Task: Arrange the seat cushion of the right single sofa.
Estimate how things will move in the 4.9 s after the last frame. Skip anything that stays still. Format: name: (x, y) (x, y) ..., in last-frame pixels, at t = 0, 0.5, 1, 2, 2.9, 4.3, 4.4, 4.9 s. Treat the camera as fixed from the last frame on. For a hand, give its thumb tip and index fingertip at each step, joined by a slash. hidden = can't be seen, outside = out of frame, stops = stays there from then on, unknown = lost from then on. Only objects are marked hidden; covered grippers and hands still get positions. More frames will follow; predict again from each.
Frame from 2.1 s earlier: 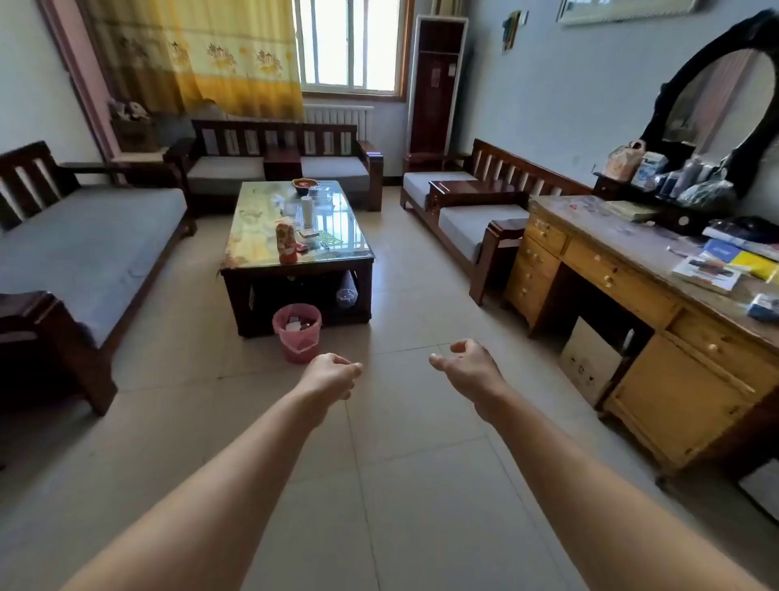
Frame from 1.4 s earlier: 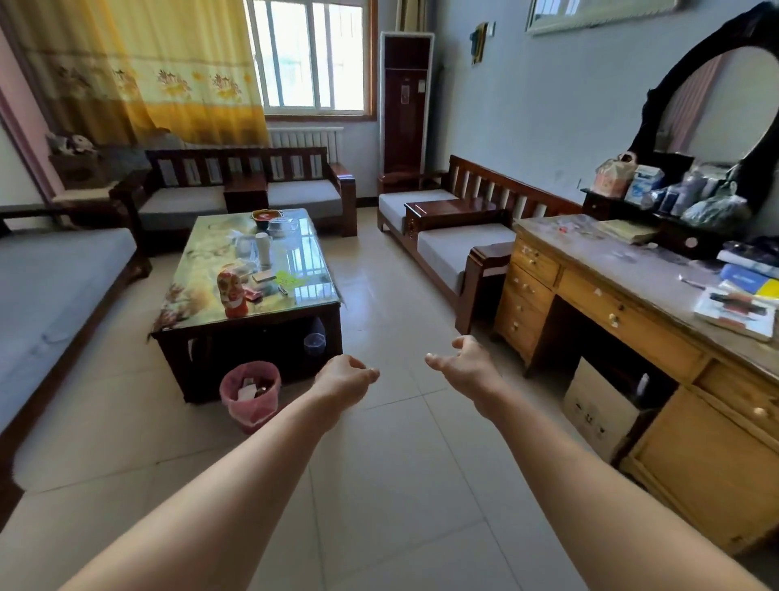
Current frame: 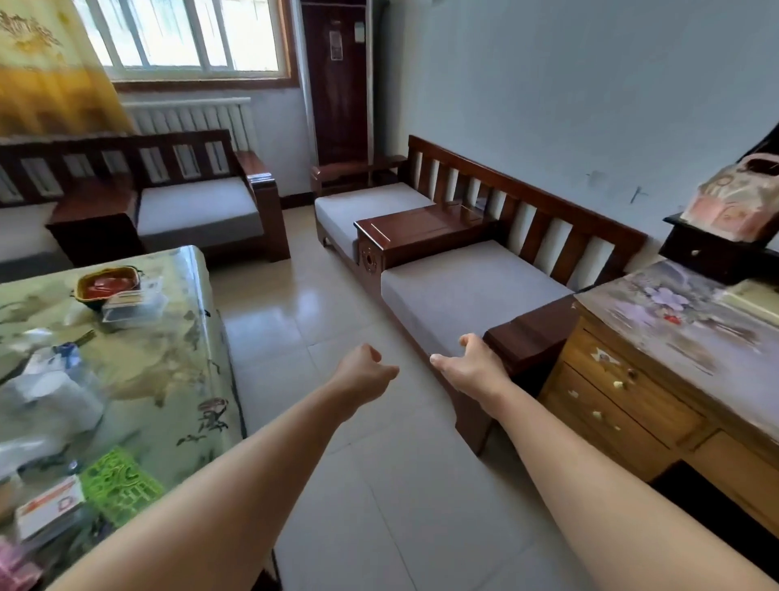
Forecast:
grey fabric seat cushion: (466, 296) (466, 296) (466, 296) (466, 296) (456, 302) (449, 305) stops
left hand: (393, 360)/(380, 354) (399, 282)/(391, 282) (428, 286)/(425, 281) (435, 343)/(445, 329) (445, 336)/(443, 342) (415, 347)/(417, 343) (415, 343)/(417, 344) (419, 341)/(426, 344)
right hand: (432, 351)/(461, 334) (430, 282)/(452, 276) (444, 283)/(463, 283) (442, 348)/(456, 335) (451, 343)/(450, 348) (434, 362)/(432, 361) (436, 361)/(435, 361) (430, 351)/(431, 355)

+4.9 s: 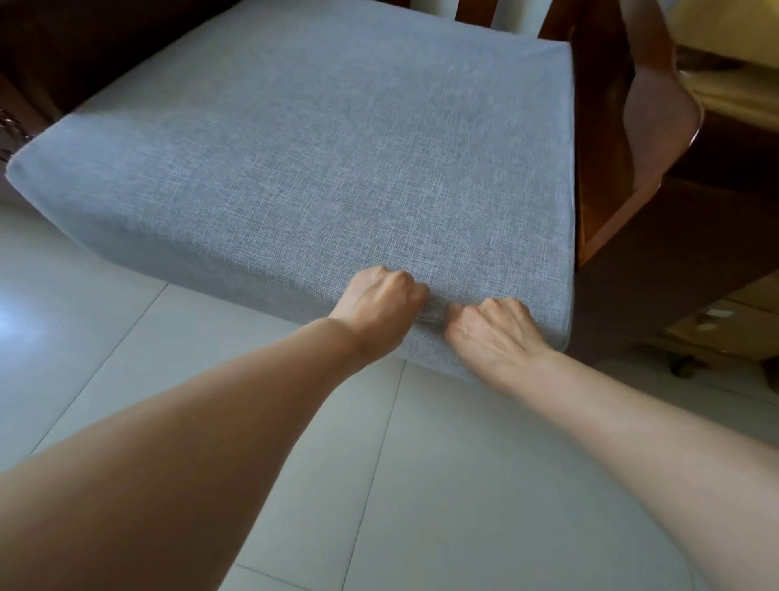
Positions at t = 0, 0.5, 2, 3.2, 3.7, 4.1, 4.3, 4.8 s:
grey fabric seat cushion: (341, 152) (328, 176) (331, 166) stops
left hand: (392, 297)/(413, 292) (372, 357)/(396, 354) (239, 58)/outside (324, 20)/outside (447, 3)/outside (495, 78)/(491, 54) (488, 53)/(490, 18) (312, 97)/(312, 86)
right hand: (459, 308)/(452, 316) (445, 371)/(440, 377) (308, 108)/(291, 65) (350, 15)/(373, 5) outside (508, 92)/(526, 74) (543, 17)/outside (349, 105)/(375, 92)

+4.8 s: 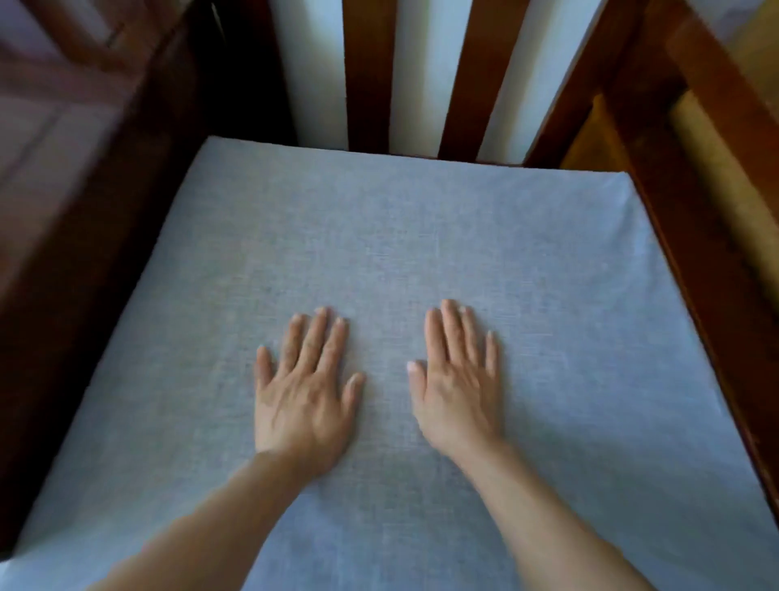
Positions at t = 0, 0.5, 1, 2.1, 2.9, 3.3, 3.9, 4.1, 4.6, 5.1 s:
grey fabric seat cushion: (408, 366) (408, 366) (408, 366) (408, 366) (408, 366) (408, 366) (408, 366) (408, 366) (408, 366) (339, 456)
left hand: (361, 368)/(342, 320) (168, 411)/(146, 358) (149, 569)/(123, 493) outside/(567, 538) outside outside outside outside outside outside
right hand: (410, 359)/(430, 312) (192, 321)/(216, 266) (206, 560)/(216, 473) outside/(638, 521) outside outside outside outside outside outside

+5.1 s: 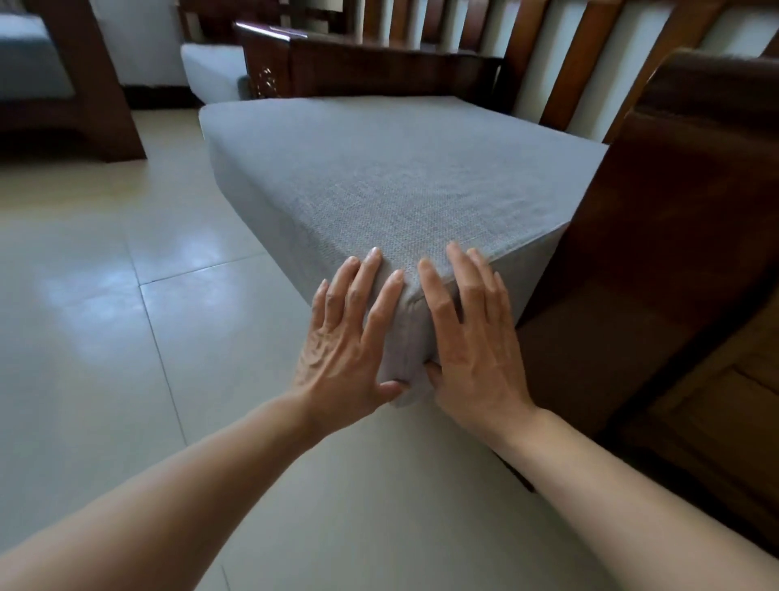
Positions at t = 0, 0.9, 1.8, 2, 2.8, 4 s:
grey fabric seat cushion: (389, 177) (388, 178) (399, 142) (399, 135) (434, 124) (493, 19)
left hand: (409, 389)/(392, 270) (424, 362)/(421, 310) (453, 290)/(439, 172) (465, 259)/(451, 122) (538, 44)/outside outside
right hand: (410, 321)/(429, 259) (428, 330)/(448, 297) (434, 259)/(471, 156) (443, 231)/(485, 110) (504, 67)/outside outside

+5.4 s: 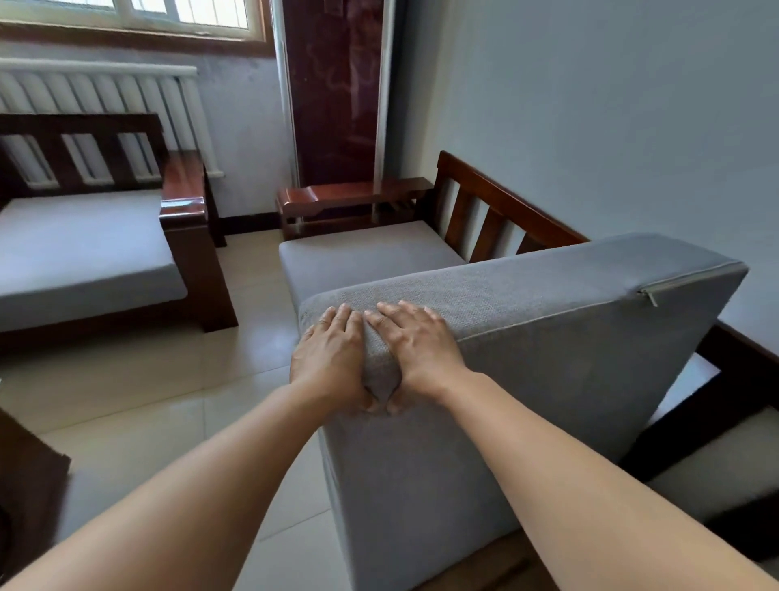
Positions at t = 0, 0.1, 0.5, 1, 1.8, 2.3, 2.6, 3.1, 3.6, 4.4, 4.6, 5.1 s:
grey fabric seat cushion: (511, 390) (500, 382) (494, 396) (520, 469) (494, 470) stops
left hand: (382, 399)/(358, 299) (376, 382)/(361, 297) (377, 356)/(370, 290) (371, 409)/(371, 364) (446, 378)/(462, 326) (596, 376)/(622, 342) (611, 356)/(641, 338) (645, 347)/(658, 326) (686, 464)/(709, 440) outside/(737, 572) outside (601, 467)/(620, 441)
right hand: (384, 403)/(364, 302) (377, 381)/(363, 290) (402, 358)/(384, 279) (404, 410)/(404, 345) (454, 392)/(479, 344) (597, 381)/(637, 361) (617, 371)/(653, 356) (652, 371)/(678, 372) (704, 477)/(737, 486) outside outside (603, 489)/(628, 500)

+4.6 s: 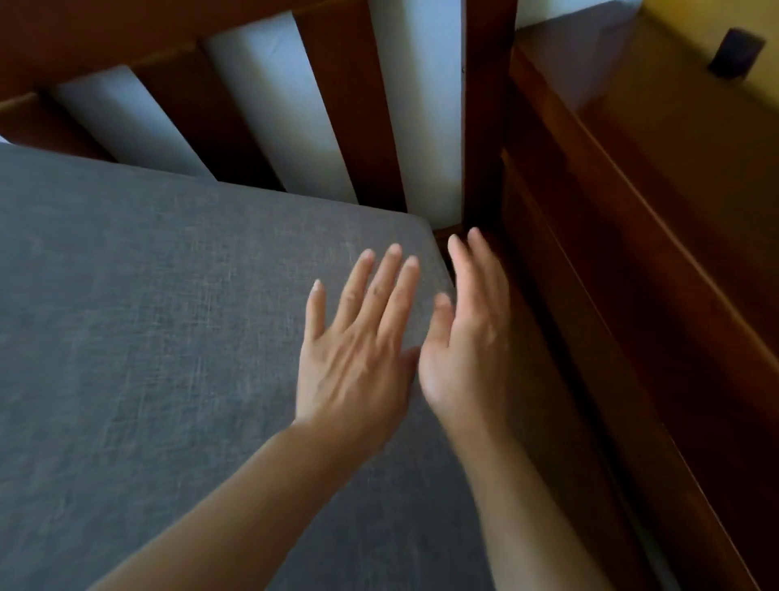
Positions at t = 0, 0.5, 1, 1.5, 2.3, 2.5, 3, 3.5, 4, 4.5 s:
grey fabric seat cushion: (170, 426) (170, 426) (170, 426) (170, 426) (170, 426) (170, 426) (170, 426) (170, 426) (170, 426) (274, 429)
left hand: (406, 347)/(392, 278) (130, 401)/(105, 322) outside unknown
right hand: (433, 304)/(450, 248) (204, 392)/(253, 343) outside outside outside outside/(365, 585) outside/(474, 532) outside unknown

